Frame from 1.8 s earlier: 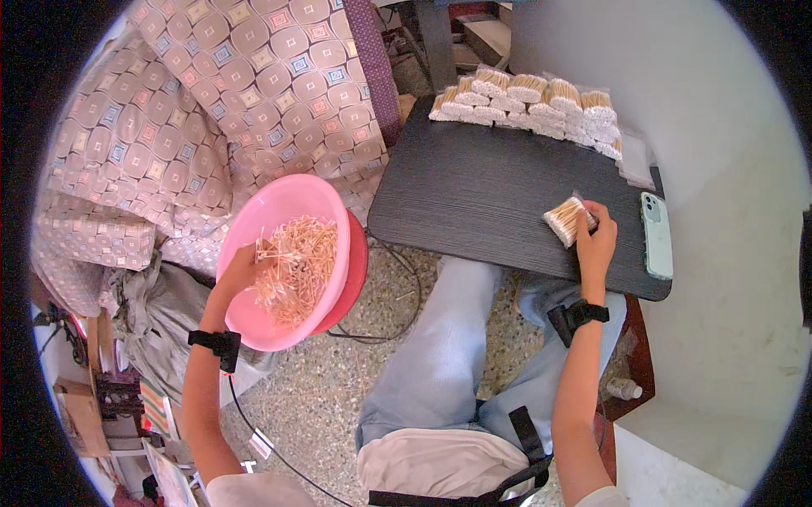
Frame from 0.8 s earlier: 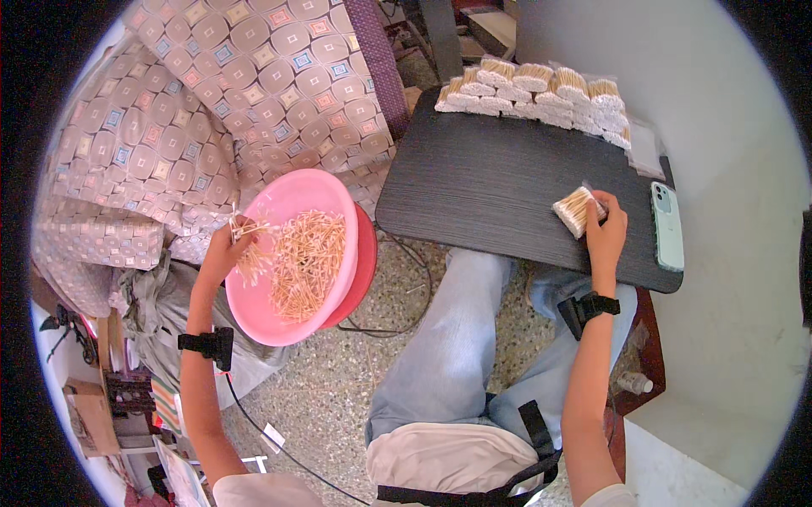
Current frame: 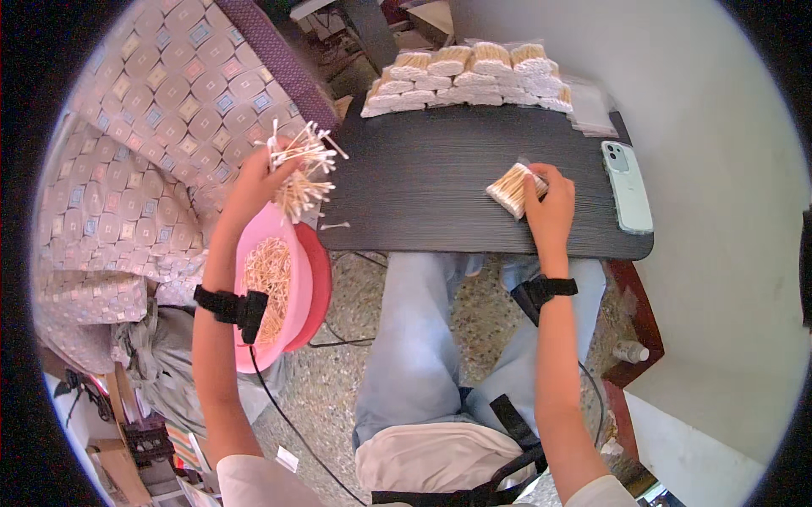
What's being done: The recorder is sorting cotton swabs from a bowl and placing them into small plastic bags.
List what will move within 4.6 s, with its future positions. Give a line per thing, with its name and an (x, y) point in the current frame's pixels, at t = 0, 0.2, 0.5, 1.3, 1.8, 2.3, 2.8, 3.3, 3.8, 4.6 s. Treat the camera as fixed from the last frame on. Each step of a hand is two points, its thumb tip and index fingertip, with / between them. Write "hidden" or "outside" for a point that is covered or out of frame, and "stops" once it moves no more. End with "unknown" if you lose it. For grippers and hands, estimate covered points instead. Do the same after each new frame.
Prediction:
handful of loose cotton swabs: (303, 171) (349, 154) (405, 147) (439, 149) stops
left hand: (296, 160)/(296, 159) (344, 140)/(344, 139) (400, 134)/(400, 130) (422, 174)/(400, 128) (422, 169)/(402, 133) (424, 166)/(405, 133) (424, 164)/(408, 134) (423, 164)/(409, 136) (432, 159)/(419, 134) (418, 157)/(409, 135)
right hand: (529, 178)/(533, 170) (527, 179)/(532, 172) (526, 180)/(531, 172) (533, 175)/(547, 162) (554, 196)/(542, 229) outside outside outside/(365, 496) outside (385, 487)/(377, 479)

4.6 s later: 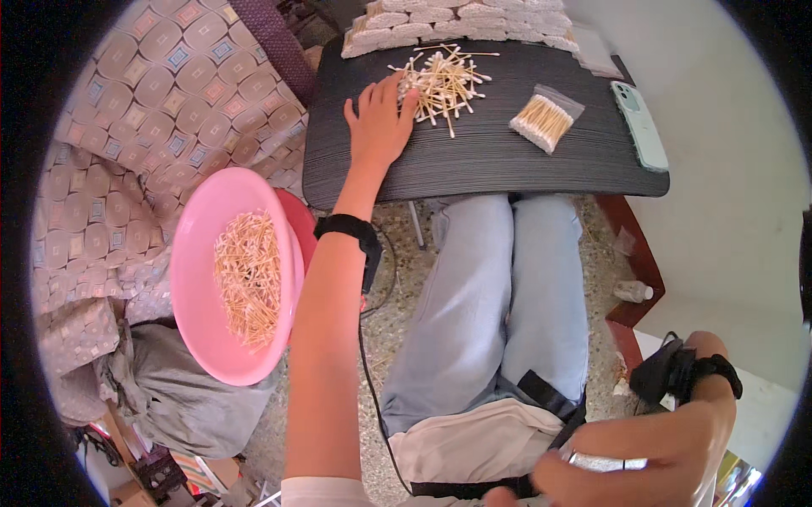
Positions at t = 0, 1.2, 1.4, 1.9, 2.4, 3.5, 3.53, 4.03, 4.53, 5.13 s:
left hand: (408, 97)/(392, 77) (411, 97)/(396, 76) (400, 100)/(386, 79) (408, 94)/(396, 76) (409, 94)/(395, 75) (415, 91)/(399, 75) (412, 94)/(396, 77) (443, 131)/(430, 84) (426, 128)/(425, 97) (431, 131)/(430, 95)
right hand: (517, 506)/(513, 504) outside outside outside (528, 378)/(487, 363) (546, 337)/(508, 324) (545, 336)/(507, 322) (468, 147)/(468, 88) (441, 135)/(442, 89) (464, 111)/(462, 90)

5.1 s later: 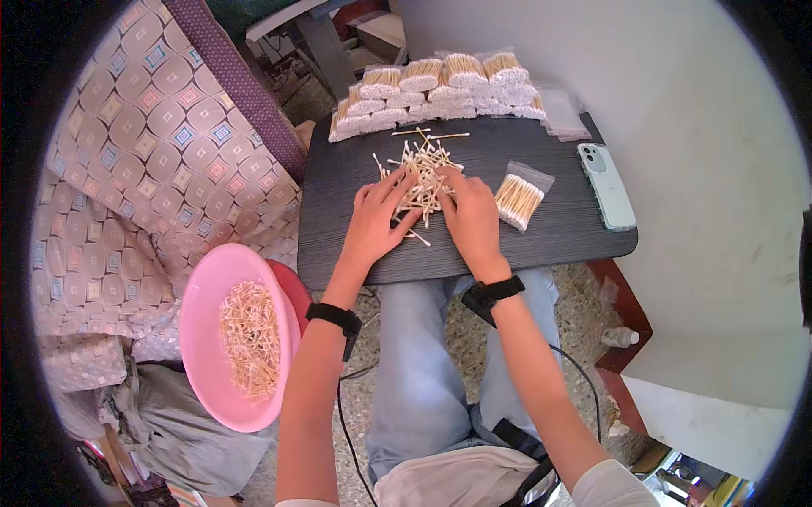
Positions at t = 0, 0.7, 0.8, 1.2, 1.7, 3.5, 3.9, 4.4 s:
handful of loose cotton swabs: (422, 175) (410, 165) (409, 163) (399, 160) (402, 162) (392, 164) stops
small bunch of cotton swabs: hidden hidden hidden (437, 193) (419, 220) (431, 222) stops
left hand: (420, 210)/(418, 176) (411, 202)/(420, 175) (408, 201)/(417, 175) (393, 193)/(397, 172) (390, 189)/(394, 165) outside/(700, 465) outside outside
right hand: (448, 192)/(446, 173) (441, 201)/(447, 169) (446, 197)/(445, 173) (467, 205)/(460, 194) (444, 225)/(433, 209) (454, 224)/(442, 200) (453, 225)/(441, 207) (453, 226)/(441, 211)

